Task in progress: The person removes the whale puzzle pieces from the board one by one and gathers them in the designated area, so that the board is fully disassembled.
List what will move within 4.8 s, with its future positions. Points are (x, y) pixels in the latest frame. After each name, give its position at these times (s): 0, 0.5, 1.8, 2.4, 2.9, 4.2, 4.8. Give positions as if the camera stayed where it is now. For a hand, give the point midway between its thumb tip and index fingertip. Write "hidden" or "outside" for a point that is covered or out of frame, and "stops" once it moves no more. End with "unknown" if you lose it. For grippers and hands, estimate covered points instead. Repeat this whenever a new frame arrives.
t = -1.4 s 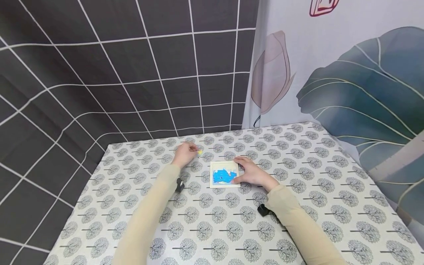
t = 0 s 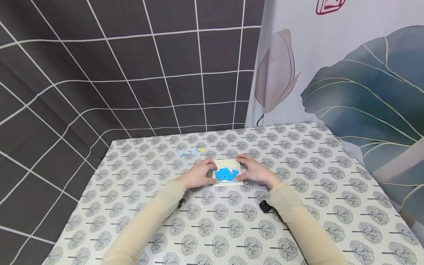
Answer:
right hand: (238, 169) (236, 170) (234, 176) (234, 176) (234, 176) (234, 175) (227, 174)

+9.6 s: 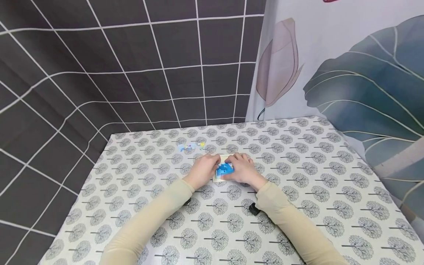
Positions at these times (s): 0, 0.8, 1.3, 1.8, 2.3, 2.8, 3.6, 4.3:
blue whale head puzzle piece: (220, 167) (220, 166) (219, 167) (219, 166) (219, 166) (208, 149) (181, 153) (182, 154)
left hand: (222, 166) (220, 167) (220, 168) (220, 166) (219, 165) (207, 148) (179, 152) (180, 155)

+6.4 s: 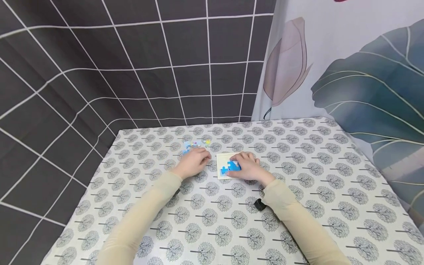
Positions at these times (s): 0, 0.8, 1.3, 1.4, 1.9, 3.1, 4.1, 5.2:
blue whale body puzzle piece: (231, 165) (231, 165) (232, 164) (232, 165) (231, 164) (231, 164) (231, 164) (223, 157)
left hand: (213, 160) (228, 164) (232, 164) (233, 164) (233, 164) (234, 164) (233, 165) (226, 154)

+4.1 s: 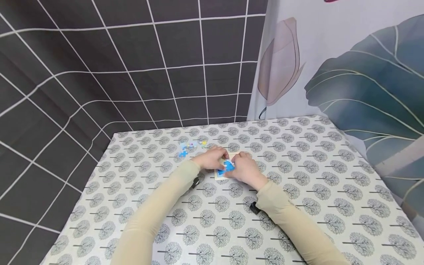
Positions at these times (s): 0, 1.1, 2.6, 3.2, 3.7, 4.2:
blue whale body puzzle piece: (228, 164) (220, 158) (193, 153) stops
left hand: (229, 165) (223, 155) (192, 150) stops

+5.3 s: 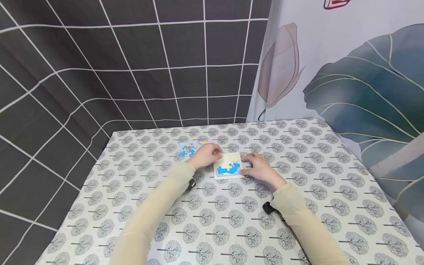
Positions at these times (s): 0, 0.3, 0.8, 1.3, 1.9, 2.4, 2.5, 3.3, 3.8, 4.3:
blue whale tail puzzle piece: (235, 165) (235, 165) (236, 165) (236, 165) (235, 165) (235, 166) (235, 167) (233, 164) (216, 151) (204, 148)
left hand: (225, 154) (235, 161) (237, 166) (235, 166) (236, 166) (236, 167) (237, 167) (234, 161) (216, 148) (203, 145)

